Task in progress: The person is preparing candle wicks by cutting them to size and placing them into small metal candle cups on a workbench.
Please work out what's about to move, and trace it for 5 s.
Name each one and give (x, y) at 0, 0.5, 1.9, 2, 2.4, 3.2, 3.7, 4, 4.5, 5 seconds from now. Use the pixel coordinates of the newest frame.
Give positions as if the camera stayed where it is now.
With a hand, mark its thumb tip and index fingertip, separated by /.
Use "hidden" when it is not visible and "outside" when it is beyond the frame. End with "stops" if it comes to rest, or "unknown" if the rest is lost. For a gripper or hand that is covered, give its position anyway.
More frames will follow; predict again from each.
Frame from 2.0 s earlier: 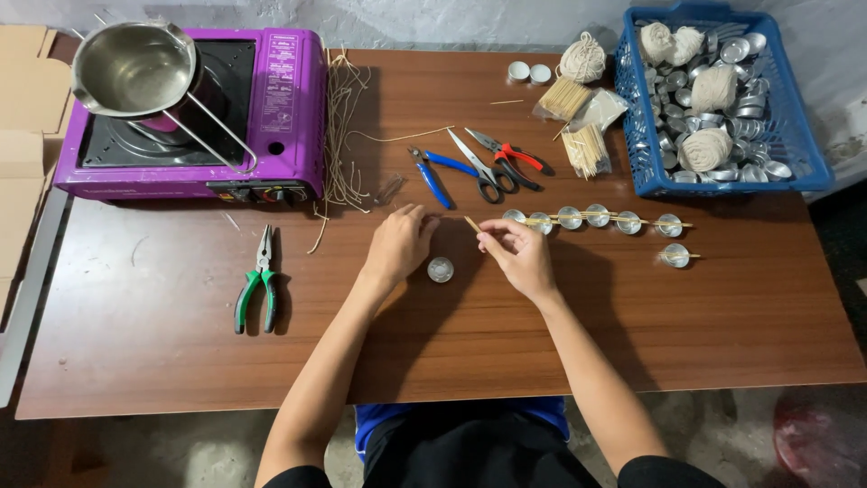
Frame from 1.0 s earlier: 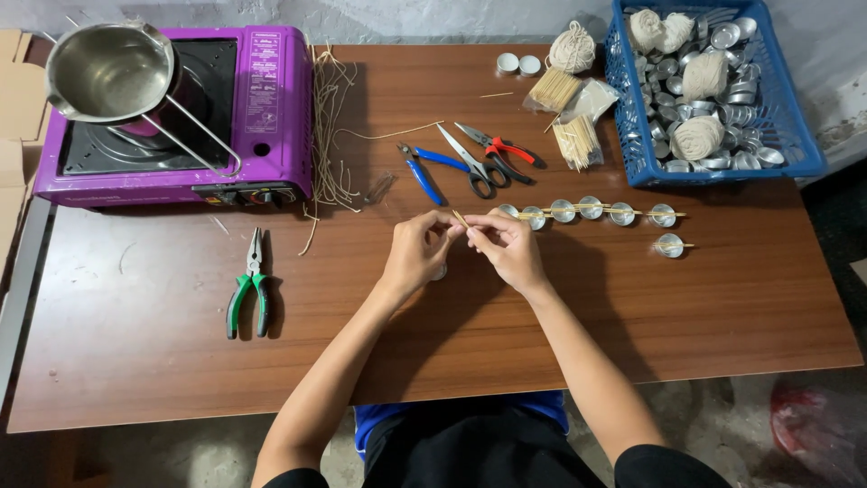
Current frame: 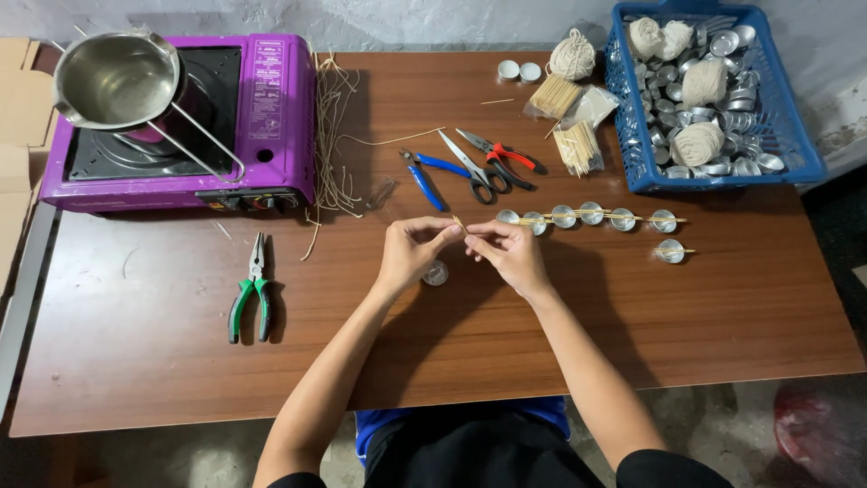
right hand: (466, 238)/(463, 226) (463, 240)/(461, 223) (462, 234)/(456, 217) (462, 234)/(454, 217) (463, 236)/(457, 221) (464, 233)/(456, 219) (461, 227)/(456, 219) (459, 223)/(452, 218) stops

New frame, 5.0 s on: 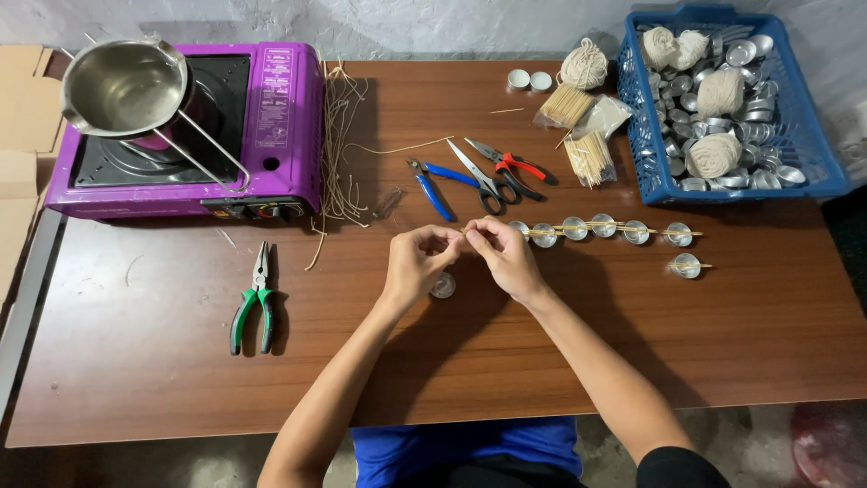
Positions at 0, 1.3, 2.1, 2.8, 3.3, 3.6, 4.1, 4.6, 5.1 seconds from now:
short wooden stick: (463, 232) (462, 241) (463, 244) (466, 240) (461, 234) (461, 240) (458, 239) (462, 244) (461, 253)
right hand: (462, 232)/(456, 232) (470, 246)/(465, 241) (465, 248)/(464, 248) (476, 237)/(474, 241) (472, 238)/(466, 241) (466, 240)/(466, 239) (462, 247)/(465, 242) (470, 244)/(465, 244) (465, 248)/(464, 253)

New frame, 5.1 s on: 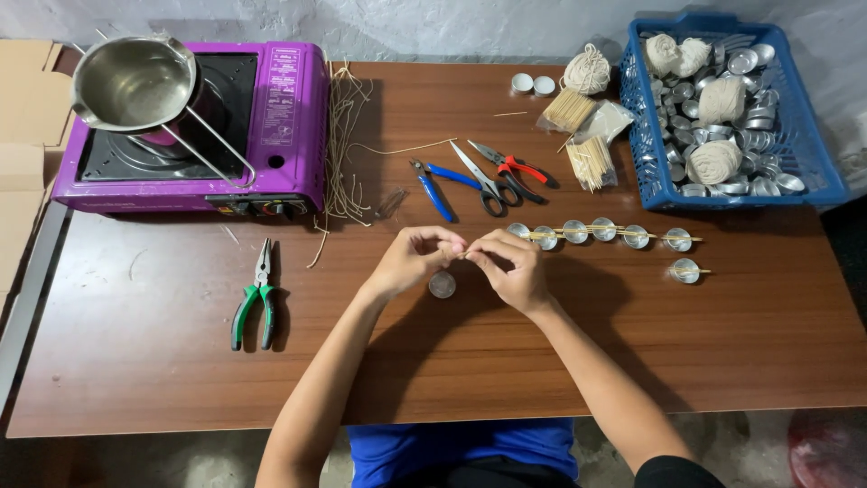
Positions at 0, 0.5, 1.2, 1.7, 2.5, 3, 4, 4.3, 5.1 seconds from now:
short wooden stick: (463, 253) (471, 241) (469, 254) (471, 250) (461, 243) (464, 238) (420, 215) (434, 224) (449, 231)
blue-handled cutters: (438, 183) (438, 183) (438, 183) (438, 183) (438, 183) (438, 183) (435, 173) (468, 215) (468, 238)
left hand: (462, 249)/(465, 242) (473, 242)/(474, 241) (469, 251)/(468, 246) (470, 251)/(469, 247) (459, 237)/(459, 241) (458, 234)/(462, 237) (415, 203)/(411, 194) (425, 210)/(422, 201) (442, 218)/(441, 213)
right hand: (467, 248)/(466, 253) (474, 239)/(472, 242) (471, 249)/(465, 251) (471, 247)/(466, 250) (459, 251)/(459, 247) (466, 245)/(466, 241) (437, 191)/(452, 160) (470, 217)/(453, 219) (462, 254)/(462, 230)

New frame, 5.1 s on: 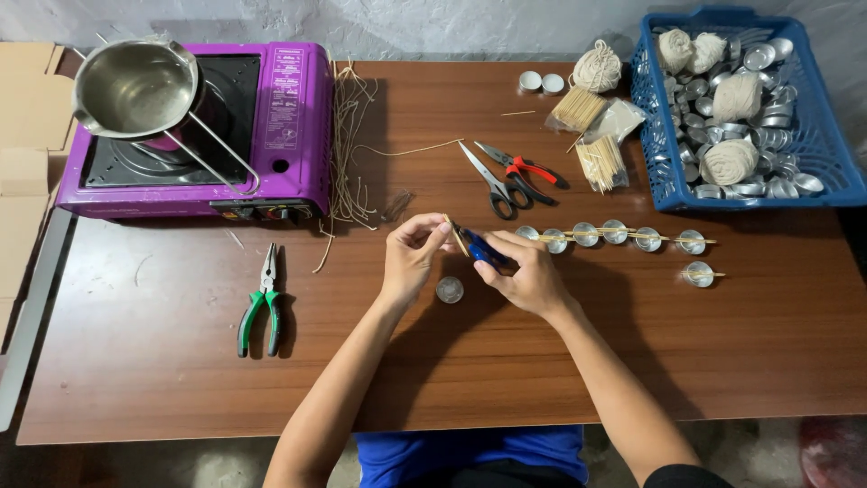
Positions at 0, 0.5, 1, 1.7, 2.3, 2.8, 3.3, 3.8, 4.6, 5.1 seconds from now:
short wooden stick: (458, 237) (460, 239) (459, 240) (456, 239) (458, 241) (460, 243) (460, 243) (458, 240) (441, 232) (427, 226)
blue-handled cutters: (478, 247) (482, 250) (481, 250) (477, 250) (473, 249) (481, 251) (482, 253) (475, 254) (491, 217) (446, 188)
left hand: (450, 224)/(449, 218) (452, 224)/(452, 217) (452, 223)/(452, 218) (452, 223)/(452, 217) (455, 225)/(453, 218) (456, 226)/(456, 220) (453, 223)/(457, 220) (448, 223)/(453, 218) (431, 216)/(425, 198) (417, 210)/(401, 188)
right hand: (472, 262)/(472, 238) (477, 259)/(475, 241) (479, 256)/(486, 273) (477, 253)/(477, 282) (475, 254)/(478, 278) (477, 254)/(478, 258) (479, 253)/(488, 274) (478, 255)/(474, 277) (485, 229)/(494, 209) (436, 200)/(457, 177)

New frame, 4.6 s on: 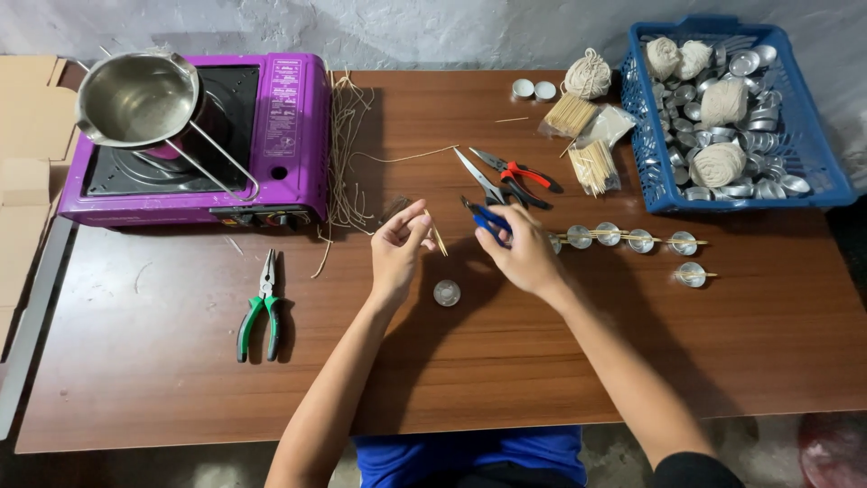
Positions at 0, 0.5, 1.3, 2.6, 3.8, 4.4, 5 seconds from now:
short wooden stick: (438, 236) (424, 230) (432, 231) (442, 260) stops
blue-handled cutters: (486, 220) (442, 193) (455, 189) stops
black-handled scissors: (486, 184) (486, 184) (486, 184) (486, 184) (492, 178) (497, 159) (497, 181)
long wick string: (404, 159) (404, 159) (404, 159) (404, 159) (434, 147) (421, 141) (426, 153)
left hand: (427, 219)/(421, 203) (414, 214)/(398, 193) (425, 218)/(412, 197) (430, 266)/(429, 236) (434, 148)/(425, 143) (428, 135)/(427, 134) (448, 144)/(445, 143)
right hand: (480, 232)/(489, 212) (432, 205)/(453, 181) (436, 247)/(434, 231) (456, 262)/(454, 258) (495, 206)/(499, 189) (515, 175)/(514, 174) (486, 196)/(484, 191)

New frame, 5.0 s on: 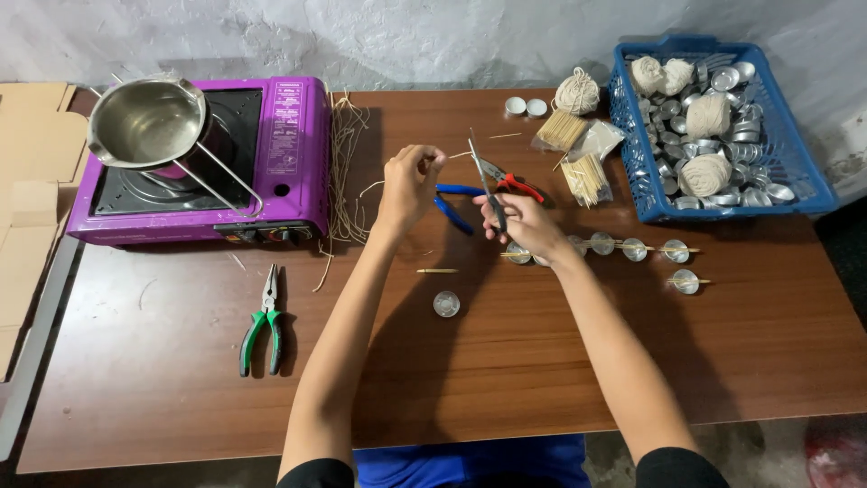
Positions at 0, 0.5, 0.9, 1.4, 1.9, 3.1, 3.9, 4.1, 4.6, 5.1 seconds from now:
black-handled scissors: (488, 190) (470, 198) (466, 201) (463, 207) (462, 209) (476, 191) (484, 183) (483, 184) (486, 187) hidden
long wick string: (423, 167) (411, 185) (410, 187) (410, 193) (413, 194) (404, 150) stops
short wick piece: hidden hidden hidden hidden hidden (463, 142) (463, 142) (463, 142) (463, 143) (441, 171)
left hand: (444, 158)/(441, 158) (451, 174)/(447, 174) (450, 178)/(446, 178) (450, 178)/(450, 179) (453, 179)/(453, 179) (442, 151)/(430, 151) (419, 198)/(419, 189) (421, 223)/(418, 217) (421, 255)/(416, 249) (403, 224)/(403, 214)
right hand: (481, 207)/(480, 203) (459, 212)/(462, 221) (454, 209)/(457, 224) (450, 216)/(453, 228) (455, 227)/(459, 235) (488, 224)/(483, 209) (510, 201)/(508, 191) (502, 200)/(503, 193) (466, 150)/(468, 149) (440, 183)/(438, 180)

